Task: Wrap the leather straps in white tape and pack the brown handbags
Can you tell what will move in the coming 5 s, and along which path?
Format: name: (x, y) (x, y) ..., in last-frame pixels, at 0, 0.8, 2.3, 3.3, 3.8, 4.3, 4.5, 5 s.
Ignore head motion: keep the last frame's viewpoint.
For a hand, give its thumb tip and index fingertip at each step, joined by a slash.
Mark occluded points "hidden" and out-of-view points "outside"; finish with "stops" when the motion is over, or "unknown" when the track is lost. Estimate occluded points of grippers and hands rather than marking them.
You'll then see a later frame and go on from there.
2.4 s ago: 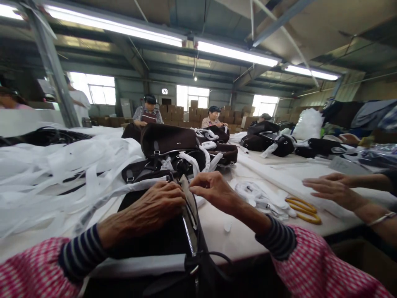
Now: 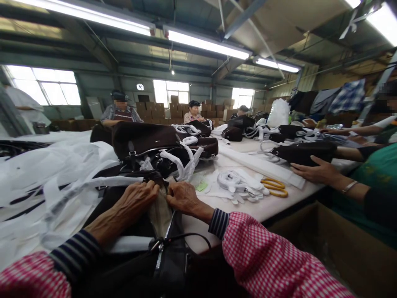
dark brown zippered handbag with white-wrapped handles: (143, 234) (148, 237) (145, 240) (137, 252) (137, 253) (142, 253) (144, 251) (144, 249)
small light green tag: hidden hidden (200, 188) (157, 200) (158, 197) (161, 202) (158, 196) hidden
left hand: (147, 192)/(154, 197) (153, 204)/(154, 209) (156, 216)/(154, 223) (141, 217)/(151, 224) (145, 211)/(158, 211) (134, 213)/(154, 209) (141, 208)/(155, 210) (149, 201)/(157, 208)
right hand: (169, 196)/(170, 196) (169, 197)/(170, 197) (204, 186)/(205, 189) (157, 196)/(158, 200) (157, 196)/(158, 200) (159, 196)/(158, 200) (158, 192)/(159, 195) (152, 203)/(156, 203)

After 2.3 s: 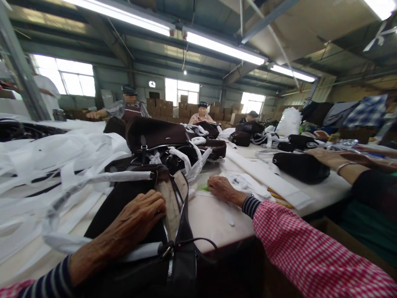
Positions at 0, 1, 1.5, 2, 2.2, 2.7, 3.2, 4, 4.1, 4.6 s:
dark brown zippered handbag with white-wrapped handles: (152, 232) (144, 242) (144, 243) (149, 244) (150, 242) (152, 241) (150, 244) (143, 251) (143, 251) (146, 242)
small light green tag: (205, 189) (165, 195) (166, 192) (169, 197) (167, 192) hidden hidden hidden hidden hidden
left hand: (164, 210)/(161, 217) (150, 209)/(158, 218) (155, 204)/(166, 206) (143, 205)/(162, 203) (151, 200)/(164, 205) (160, 195)/(166, 202) (157, 198)/(158, 205) (157, 201)/(156, 204) (157, 201)/(156, 204) (154, 194)/(155, 193)
right hand: (210, 187)/(210, 190) (165, 191)/(165, 195) (165, 191)/(166, 195) (167, 191)/(166, 195) (167, 188)/(168, 190) (161, 198)/(164, 197) (160, 198)/(160, 202) (169, 219)/(167, 223) (170, 220)/(169, 223) (161, 194)/(161, 193)

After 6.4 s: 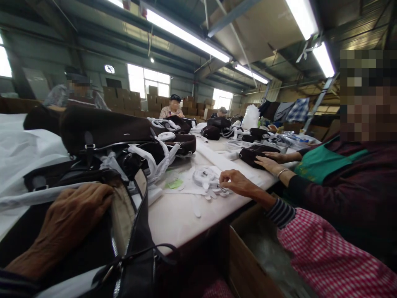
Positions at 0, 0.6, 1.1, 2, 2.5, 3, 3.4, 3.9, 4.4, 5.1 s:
dark brown zippered handbag with white-wrapped handles: (96, 244) (93, 261) (85, 269) (89, 264) (90, 261) (91, 264) (88, 265) (89, 265) (92, 263) (100, 260)
coiled white-wrapped strap with metal clasp: (207, 177) (195, 186) (195, 187) (195, 187) (192, 187) (193, 187) (193, 187) (193, 187) (194, 188) (150, 191)
right hand: (223, 187)/(222, 188) (196, 197)/(195, 198) (205, 205)/(205, 208) (207, 175)/(210, 173) (198, 185)/(196, 188) (205, 192)/(206, 196) (209, 201)/(209, 206) (207, 202)/(207, 207) (194, 203)/(186, 205) (142, 179)/(138, 185)

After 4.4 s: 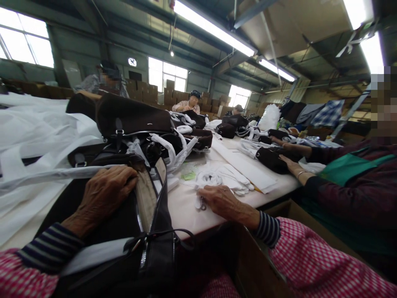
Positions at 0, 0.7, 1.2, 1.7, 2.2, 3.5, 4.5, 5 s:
coiled white-wrapped strap with metal clasp: (209, 182) (171, 178) (171, 192) (171, 192) (171, 192) (171, 194) (169, 192) (169, 192)
left hand: (133, 178)/(132, 179) (129, 175)/(131, 181) (126, 174)/(127, 180) (126, 174)/(128, 180) (125, 182)/(130, 182) (122, 180)/(126, 184) (138, 167)/(138, 170) (138, 174)/(138, 180)
right hand: (208, 197)/(200, 197) (165, 166)/(160, 171) (150, 181)/(149, 185) (145, 180)/(145, 181) (143, 179)/(144, 182) (145, 182)/(142, 183) (137, 173)/(137, 176) (151, 179)/(147, 181)

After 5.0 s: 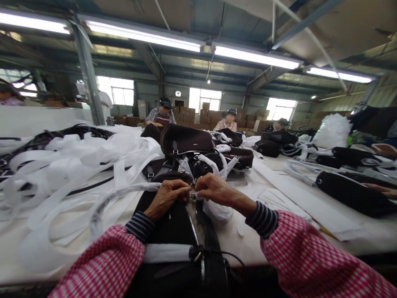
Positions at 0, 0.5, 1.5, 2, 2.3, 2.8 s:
left hand: (192, 189)/(191, 193) (191, 188)/(190, 192) (190, 188)/(189, 194) (189, 188)/(189, 194) (188, 189)/(187, 194) (189, 188)/(191, 185)
right hand: (201, 195)/(198, 196) (200, 177)/(202, 179) (187, 183)/(191, 190) (187, 186)/(190, 188) (186, 185)/(190, 189) (196, 184)/(197, 186)

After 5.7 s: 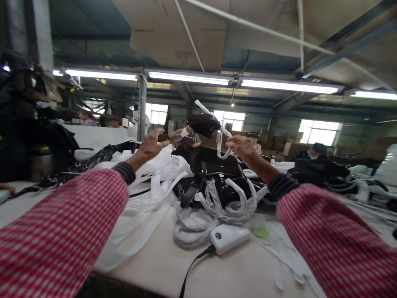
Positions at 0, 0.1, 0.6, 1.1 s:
dark brown zippered handbag with white-wrapped handles: (205, 125) (181, 154) stops
long white tape strip: (155, 215) (155, 215) (175, 196) (180, 225)
left hand: (166, 151)/(165, 149) (161, 169)/(160, 170) (164, 208)/(167, 214) (190, 254)/(199, 253)
right hand: (225, 145)/(226, 146) (215, 183)/(215, 183) (200, 240)/(197, 237) (184, 215)/(188, 223)

